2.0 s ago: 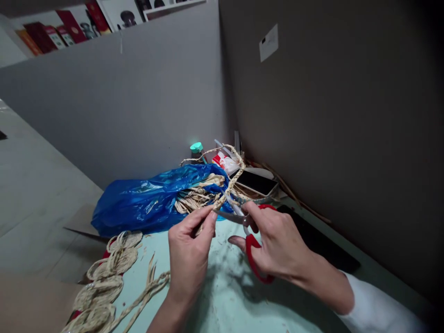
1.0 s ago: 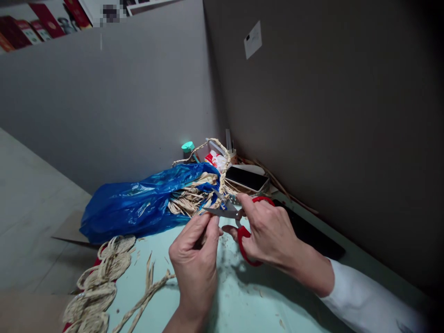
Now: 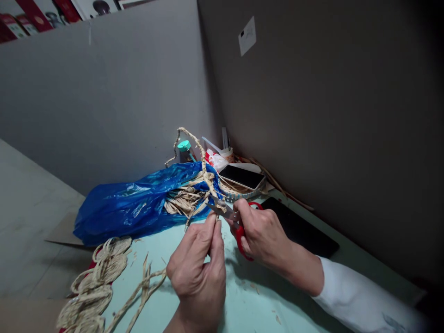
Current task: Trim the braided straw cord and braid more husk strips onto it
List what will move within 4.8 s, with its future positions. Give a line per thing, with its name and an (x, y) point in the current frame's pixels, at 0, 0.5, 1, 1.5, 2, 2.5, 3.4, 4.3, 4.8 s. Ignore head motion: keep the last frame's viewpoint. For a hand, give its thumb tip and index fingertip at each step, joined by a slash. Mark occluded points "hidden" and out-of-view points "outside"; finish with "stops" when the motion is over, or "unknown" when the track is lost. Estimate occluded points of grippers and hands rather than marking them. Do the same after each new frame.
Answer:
red-handled scissors: (237, 219) (235, 215) (235, 216) (262, 189) (261, 198) (255, 202) (233, 212) stops
braided straw cord: (212, 191) (210, 189) (213, 190) (236, 204) (232, 213) (219, 202) (218, 194) (216, 192) (215, 199)
left hand: (217, 228)/(222, 217) (216, 225)/(223, 216) (216, 224)/(221, 208) (230, 224)/(231, 210) (230, 222)/(233, 241) (219, 218)/(225, 216) (212, 215)/(219, 218) (213, 215)/(223, 219) (214, 215)/(219, 206)
right hand: (244, 225)/(237, 219) (238, 221)/(235, 215) (237, 216)/(234, 218) (240, 190)/(238, 181) (234, 208)/(241, 195) (233, 201)/(240, 194) (234, 221)/(230, 198) (241, 223)/(233, 204) (240, 218)/(232, 213)

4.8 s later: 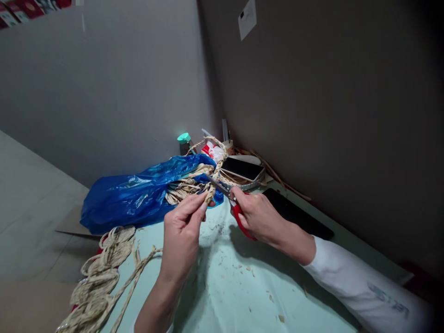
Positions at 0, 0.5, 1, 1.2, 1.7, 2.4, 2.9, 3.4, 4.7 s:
red-handled scissors: (232, 201) (257, 183) (252, 199) (245, 217) (239, 221) (240, 220) (240, 220) (238, 220) (248, 192)
braided straw cord: (212, 188) (224, 192) (212, 189) (206, 186) (206, 182) (213, 185) (213, 184) (210, 182) (222, 192)
left hand: (211, 202)/(216, 194) (219, 207)/(221, 201) (210, 200)/(215, 194) (203, 197)/(205, 192) (204, 200)/(204, 192) (212, 202)/(211, 195) (212, 202)/(212, 195) (211, 199)/(208, 192) (215, 204)/(216, 195)
right hand: (237, 207)/(230, 203) (236, 180)/(235, 181) (239, 194)/(222, 205) (233, 214)/(219, 236) (235, 205)/(212, 256) (240, 202)/(251, 275) (239, 204)/(212, 257) (239, 205)/(208, 252) (222, 205)/(225, 192)

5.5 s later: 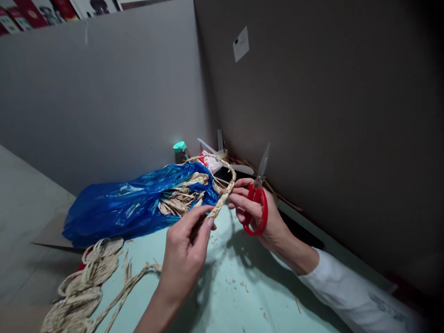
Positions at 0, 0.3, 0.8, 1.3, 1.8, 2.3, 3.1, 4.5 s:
red-handled scissors: (258, 192) (263, 190) (264, 190) (264, 190) (256, 191) (230, 218) (231, 216) (228, 220)
braided straw cord: (222, 200) (224, 203) (224, 198) (230, 213) (227, 210) (204, 193) (204, 195) (200, 194)
left hand: (214, 220)/(217, 213) (213, 224)/(218, 213) (214, 223)/(223, 227) (216, 218)/(225, 244) (219, 221)/(223, 228) (195, 211)/(200, 207) stops
right hand: (231, 194)/(236, 187) (233, 193)/(241, 179) (235, 191)/(241, 173) (239, 187)/(244, 177) (231, 191)/(238, 188) (215, 225)/(224, 212) (217, 221)/(223, 199) (233, 218)/(222, 203)

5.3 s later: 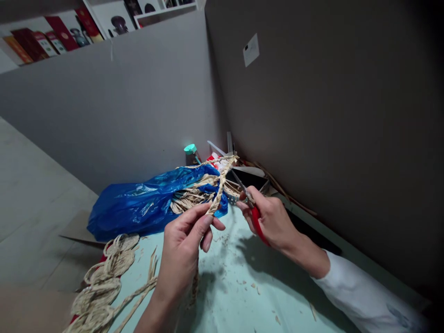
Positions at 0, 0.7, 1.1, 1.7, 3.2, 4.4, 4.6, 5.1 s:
red-handled scissors: (253, 205) (243, 214) (242, 216) (252, 209) (247, 225) (242, 232) (251, 215) (236, 217)
braided straw cord: (217, 199) (217, 197) (220, 195) (218, 200) (200, 196) (213, 193) (208, 199) (203, 202)
left hand: (211, 213)/(213, 207) (211, 215)/(214, 207) (209, 218)/(214, 212) (212, 215)/(215, 208) (197, 204)/(203, 201) (207, 209)/(213, 212) (204, 208)/(212, 207) (200, 211)/(206, 207)
right hand: (240, 206)/(243, 206) (244, 215)/(236, 198) (251, 220)/(234, 202) (234, 215)/(234, 211) (260, 220)/(223, 242) (242, 215)/(226, 257) (246, 207)/(230, 232) (234, 229)/(231, 201)

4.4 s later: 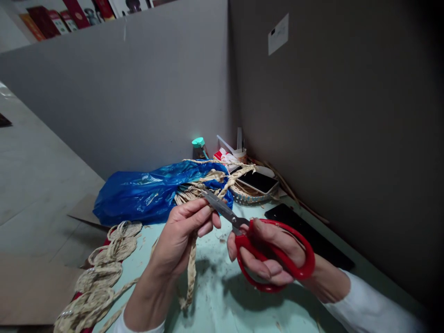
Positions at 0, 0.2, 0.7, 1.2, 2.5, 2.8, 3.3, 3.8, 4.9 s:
red-handled scissors: (253, 234) (264, 217) (244, 217) (244, 220) (292, 184) (299, 181) (287, 180) (275, 186) (237, 238)
braided straw cord: (223, 190) (217, 196) (212, 198) (218, 194) (234, 201) (236, 212) (234, 222) (233, 237) (204, 241)
left hand: (216, 206)/(222, 210) (213, 204)/(221, 205) (209, 207)/(214, 203) (212, 208)/(218, 212) (204, 217)/(209, 204) (205, 234)/(207, 227) (212, 251)/(219, 245) (214, 259)/(220, 261) (192, 258)/(195, 258)
right hand: (254, 217)/(233, 258) (260, 209)/(239, 233) (241, 229)/(240, 200) (254, 223)/(240, 211) (272, 186)/(275, 182) (281, 182)/(283, 176) (269, 185)/(278, 177) (258, 188)/(267, 184) (236, 252)/(225, 222)

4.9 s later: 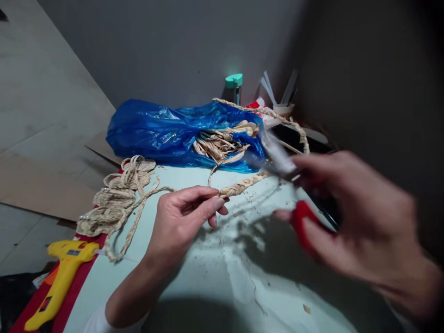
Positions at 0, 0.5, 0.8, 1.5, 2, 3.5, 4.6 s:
red-handled scissors: (302, 190) (260, 211) (261, 209) (264, 209) (263, 212) hidden outside
braided straw cord: (241, 186) (239, 176) (239, 174) (242, 176) (238, 182) (271, 200) (254, 131)
left hand: (223, 200)/(225, 202) (221, 201)/(226, 199) (224, 202)/(227, 199) (226, 204)/(227, 206) (221, 205)/(226, 202) (251, 207)/(257, 194) (221, 24)/(239, 39)
right hand: (288, 207)/(288, 164) (261, 223)/(253, 194) (264, 222)/(256, 188) (270, 210)/(259, 190) (268, 211)/(256, 198) unknown

